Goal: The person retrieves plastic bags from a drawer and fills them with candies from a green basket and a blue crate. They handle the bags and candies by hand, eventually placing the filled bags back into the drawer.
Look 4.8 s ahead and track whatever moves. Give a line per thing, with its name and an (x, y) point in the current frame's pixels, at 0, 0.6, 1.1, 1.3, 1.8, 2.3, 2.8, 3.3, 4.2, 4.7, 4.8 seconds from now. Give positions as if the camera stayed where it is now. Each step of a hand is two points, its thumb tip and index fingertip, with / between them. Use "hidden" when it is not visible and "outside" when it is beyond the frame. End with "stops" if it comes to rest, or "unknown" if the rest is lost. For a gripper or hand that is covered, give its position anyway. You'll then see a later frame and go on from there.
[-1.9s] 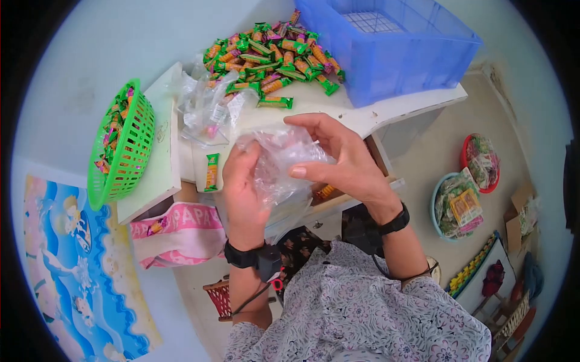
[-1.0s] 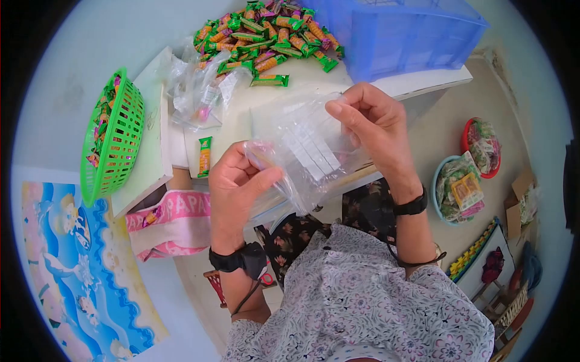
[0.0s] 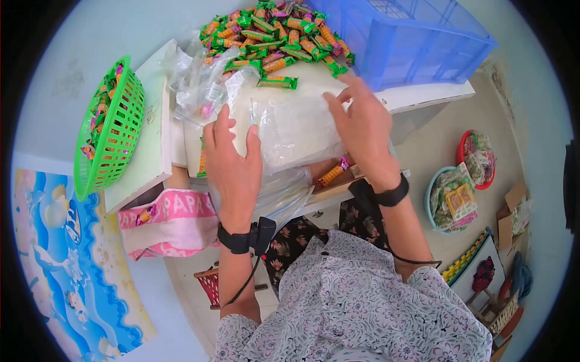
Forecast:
clear zip bag with white label: hidden hidden hidden hidden (194, 64) (248, 108) (293, 138) (289, 119) (308, 163) (304, 153) (291, 151)
left hand: (251, 133)/(230, 108) (314, 142)/(290, 107) (267, 144)/(250, 116) (237, 105)/(223, 90) (192, 71)/(192, 68) (244, 124)/(236, 119) (255, 155)/(249, 137) (276, 144)/(278, 127) (251, 157)/(264, 137) (272, 166)/(274, 157) (263, 164)/(266, 158)
right hand: (326, 100)/(338, 84) (335, 92)/(313, 94) (335, 91)/(315, 93) (332, 93)/(313, 93) (333, 94)/(313, 92) (295, 134)/(293, 110) (323, 122)/(323, 126) (288, 164)/(291, 155) (336, 109)/(344, 116) (322, 112)/(328, 118) (311, 125)/(319, 128)

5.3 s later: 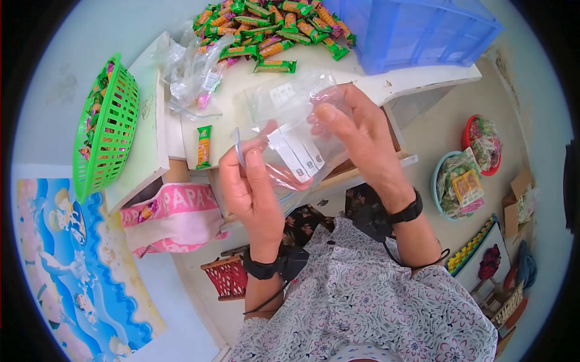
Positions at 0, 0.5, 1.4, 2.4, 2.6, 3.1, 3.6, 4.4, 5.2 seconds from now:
clear zip bag with white label: (290, 140) (269, 134) (274, 138) (289, 105) (291, 112) (284, 106) stops
clear zip bag with white label: hidden hidden hidden hidden hidden hidden hidden (158, 84) (301, 142)
left hand: (248, 157)/(247, 141) (224, 158)/(214, 132) (221, 160)/(204, 134) (298, 112)/(285, 76) (304, 126)/(290, 89) (293, 131)/(264, 101) (240, 115)/(213, 95) (154, 107)/(156, 105) (269, 154)/(264, 150)
right hand: (322, 101)/(322, 104) (319, 111)/(320, 118) (349, 103)/(347, 91) (315, 93)/(325, 59) (285, 116)/(290, 71) (302, 121)/(309, 84) (313, 105)/(315, 70) (324, 132)/(327, 73) (324, 138)/(323, 102)

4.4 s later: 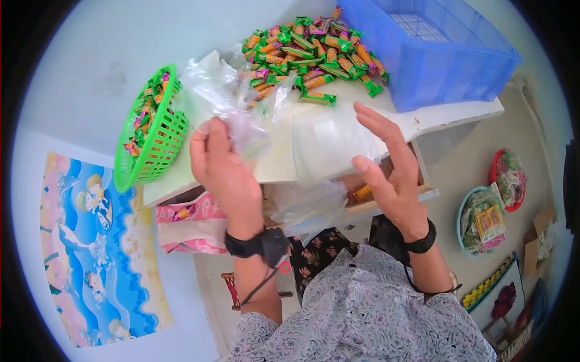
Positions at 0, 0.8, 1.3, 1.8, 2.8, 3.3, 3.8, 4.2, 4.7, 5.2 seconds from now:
clear zip bag with white label: (217, 104) (335, 170) (347, 182) (324, 140) (331, 138) (329, 141) (320, 144) stops
clear zip bag with white label: hidden (278, 106) (278, 106) (278, 106) (278, 106) (278, 106) (278, 106) (278, 106) (242, 83) (308, 136)
left hand: (213, 123)/(214, 121) (307, 178)/(304, 173) (309, 185)/(304, 169) (290, 125)/(270, 101) (337, 148)/(331, 119) (352, 155)/(344, 118) (322, 166)/(302, 132) (270, 111)/(254, 99) (229, 85)/(234, 83) (284, 146)/(286, 125)
right hand: (355, 164)/(360, 114) (354, 169)/(356, 138) (374, 151)/(376, 147) (352, 131)/(364, 107) (367, 111)/(357, 99) (333, 137)/(347, 105) (321, 159)/(336, 125) (322, 158)/(336, 125) (322, 157)/(336, 124) (331, 155)/(335, 124)

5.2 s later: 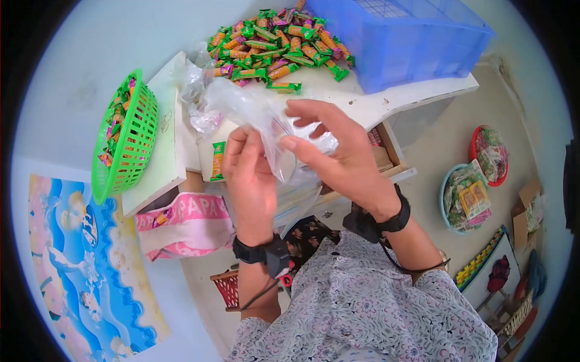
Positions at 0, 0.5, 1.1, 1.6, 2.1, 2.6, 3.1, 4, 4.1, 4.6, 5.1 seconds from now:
clear zip bag with white label: (254, 118) (294, 124) (281, 149) (283, 152) (307, 142) (298, 157) (289, 126) stops
left hand: (248, 138)/(249, 117) (297, 164)/(282, 120) (247, 157)/(249, 145) (245, 167)/(252, 156) (247, 160)/(262, 135) (266, 168)/(260, 154) (259, 120)/(236, 102) (317, 139)/(296, 108) (311, 143)/(285, 110) (282, 150)/(262, 121) (204, 122)/(182, 106)
right hand: (294, 140)/(296, 109) (328, 121)/(330, 113) (305, 143)/(312, 126) (321, 127)/(327, 107) (337, 114)/(343, 116) (335, 142)/(339, 134) (321, 120)/(332, 95) (315, 96)/(311, 90) (319, 94)/(311, 89) (326, 92)/(313, 87) (344, 89)/(320, 86)

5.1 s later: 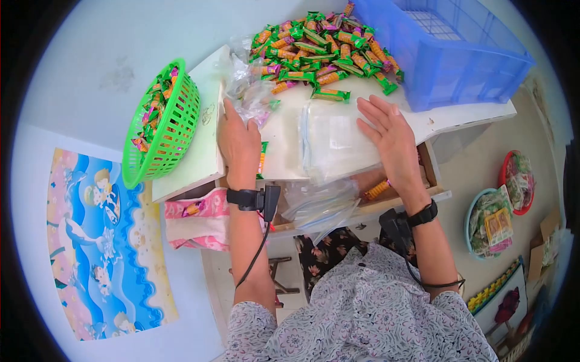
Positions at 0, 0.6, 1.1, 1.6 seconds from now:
clear zip bag with white label: (254, 102) (264, 123) (327, 144) (329, 171)
left hand: (248, 120)/(226, 101) (245, 138)/(238, 136) (306, 174)/(305, 156) (279, 167)/(282, 155)
right hand: (395, 106)/(371, 99) (394, 126)/(378, 116) (375, 143)/(373, 142) (373, 151)/(374, 154)

